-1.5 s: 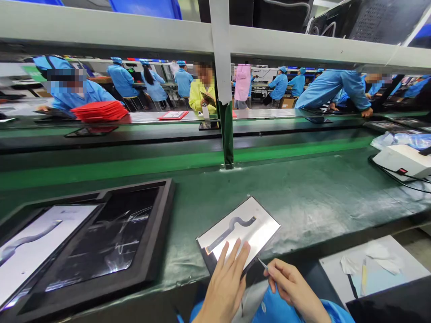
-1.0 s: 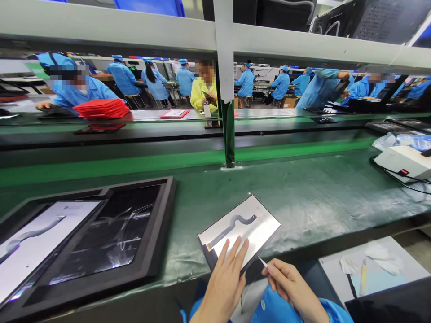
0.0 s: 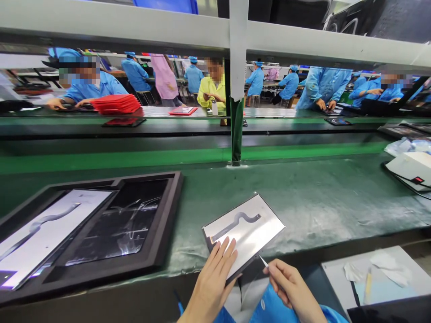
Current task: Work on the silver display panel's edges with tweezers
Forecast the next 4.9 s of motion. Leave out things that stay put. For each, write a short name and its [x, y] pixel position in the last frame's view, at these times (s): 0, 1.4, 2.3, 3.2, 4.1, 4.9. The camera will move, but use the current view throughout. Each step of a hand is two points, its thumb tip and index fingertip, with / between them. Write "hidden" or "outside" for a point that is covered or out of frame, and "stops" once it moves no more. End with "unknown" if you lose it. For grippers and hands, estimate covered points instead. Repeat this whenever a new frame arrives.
metal tweezers: [267, 266] [268, 264] [275, 264] [287, 259] [302, 255] [275, 255]
left hand: [233, 268]/[240, 252] [228, 267]/[239, 252] [227, 268]/[238, 252] [229, 268]/[239, 251] [235, 270]/[240, 251] [268, 243]/[265, 249]
right hand: [269, 262]/[265, 276] [273, 260]/[264, 275] [279, 259]/[273, 275] [289, 253]/[282, 266] [302, 248]/[297, 258] [278, 260]/[274, 263]

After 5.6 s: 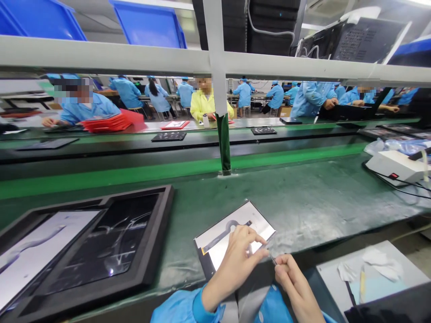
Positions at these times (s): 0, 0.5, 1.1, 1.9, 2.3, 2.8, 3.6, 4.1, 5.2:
metal tweezers: [274, 262] [285, 257] [299, 250] [297, 254] [296, 254] [300, 249] [279, 217] [270, 216] [283, 225]
thin yellowish blade tool: [362, 284] [362, 284] [362, 284] [362, 284] [362, 284] [362, 284] [366, 274] [369, 269] [296, 237]
left hand: [265, 245]/[265, 247] [266, 223]/[267, 231] [288, 227]/[291, 232] [292, 237]/[292, 247] [283, 232]/[286, 240] [300, 245]/[302, 245] [288, 228]/[284, 227] [276, 221]/[275, 223] [285, 227]/[287, 230]
right hand: [279, 263]/[275, 269] [289, 262]/[283, 264] [302, 252]/[296, 263] [301, 255]/[295, 259] [301, 257]/[296, 262] [301, 253]/[297, 258] [360, 255]/[368, 258] [358, 241]/[366, 241] [297, 239]/[288, 232]

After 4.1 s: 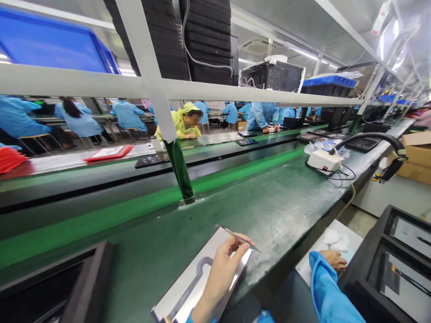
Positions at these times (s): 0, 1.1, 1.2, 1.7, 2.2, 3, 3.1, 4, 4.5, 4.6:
metal tweezers: [242, 240] [257, 243] [258, 244] [233, 223] [240, 254] [213, 308] [210, 322] [256, 318] [262, 305] [262, 302]
silver display panel with ribbon cable: [202, 283] [202, 283] [202, 283] [202, 283] [202, 283] [202, 283] [202, 283] [214, 290] stops
thin yellowish blade tool: [331, 251] [271, 251] [270, 252] [277, 243] [309, 244] [313, 261] [314, 273] stops
left hand: [249, 242]/[250, 244] [259, 245]/[262, 247] [260, 244]/[264, 248] [241, 227]/[244, 228] [248, 259]/[250, 257] [216, 308]/[219, 300] outside/[223, 319] outside/[225, 322] outside/[230, 321] outside/[230, 322]
right hand: [319, 230]/[324, 227] [273, 253]/[264, 249] [271, 253]/[262, 251] [279, 243]/[273, 247] [308, 248]/[301, 249] [308, 257]/[307, 253] [297, 268]/[293, 263] [253, 320]/outside [262, 308]/[257, 311] [262, 304]/[258, 306]

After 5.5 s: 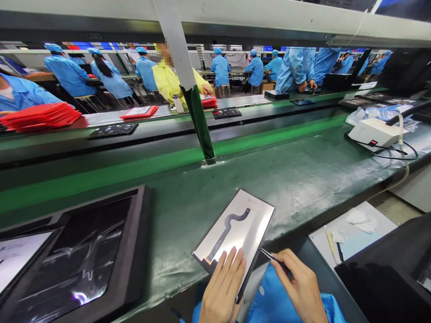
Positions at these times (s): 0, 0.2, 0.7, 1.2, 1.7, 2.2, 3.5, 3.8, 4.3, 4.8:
left hand: [233, 281]/[248, 260] [230, 283]/[249, 260] [228, 285]/[249, 259] [227, 286]/[249, 259] [239, 274]/[256, 256] [240, 271]/[262, 251] [237, 274]/[252, 246] [236, 275]/[251, 246] [237, 274]/[260, 254] [240, 272]/[262, 254]
right hand: [274, 260]/[269, 261] [275, 263]/[271, 265] [274, 263]/[268, 265] [268, 260]/[270, 274] [267, 261]/[269, 271] [265, 262]/[273, 271] [269, 263]/[267, 265] [267, 262]/[265, 266] [265, 260]/[270, 271] [264, 262]/[269, 271]

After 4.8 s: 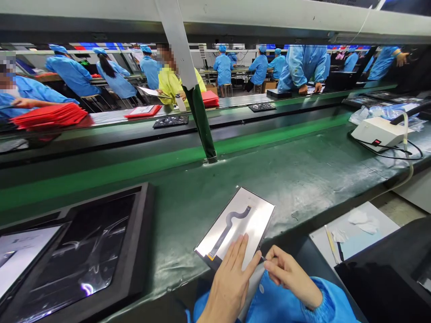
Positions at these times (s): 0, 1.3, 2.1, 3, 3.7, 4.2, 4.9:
metal tweezers: [267, 260] [265, 259] [266, 258] [271, 255] [277, 250] [281, 245] [276, 244]
left hand: [239, 268]/[261, 251] [237, 268]/[245, 248] [229, 275]/[244, 248] [224, 280]/[244, 249] [223, 277]/[243, 248] [223, 274]/[243, 246] [266, 236]/[267, 230]
right hand: [263, 259]/[268, 268] [264, 258]/[269, 272] [267, 255]/[267, 270] [272, 251]/[271, 265] [279, 244]/[277, 258] [282, 241]/[278, 252] [275, 247]/[275, 254]

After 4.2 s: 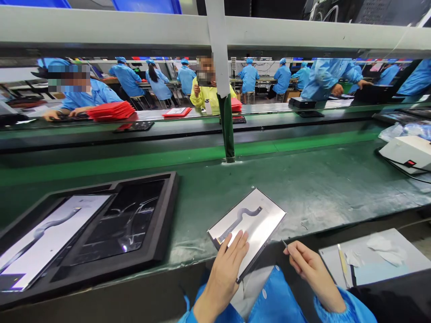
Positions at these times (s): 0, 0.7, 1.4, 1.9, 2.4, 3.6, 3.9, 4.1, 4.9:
metal tweezers: [288, 249] [282, 247] [304, 250] [270, 262] [265, 257] [262, 256] [267, 254] [268, 260] [263, 258]
left hand: [228, 264]/[250, 242] [273, 238]/[275, 233] [287, 214]/[293, 213] [249, 273]/[249, 238] [241, 262]/[249, 243] [229, 260]/[242, 236] [229, 260]/[242, 236] [229, 259]/[242, 236] [229, 261]/[246, 240]
right hand: [289, 244]/[283, 255] [281, 249]/[280, 257] [302, 252]/[298, 252] [268, 265]/[262, 261] [268, 261]/[262, 258] [262, 255]/[263, 268] [265, 253]/[267, 265] [263, 259]/[262, 263] [261, 258]/[262, 268]

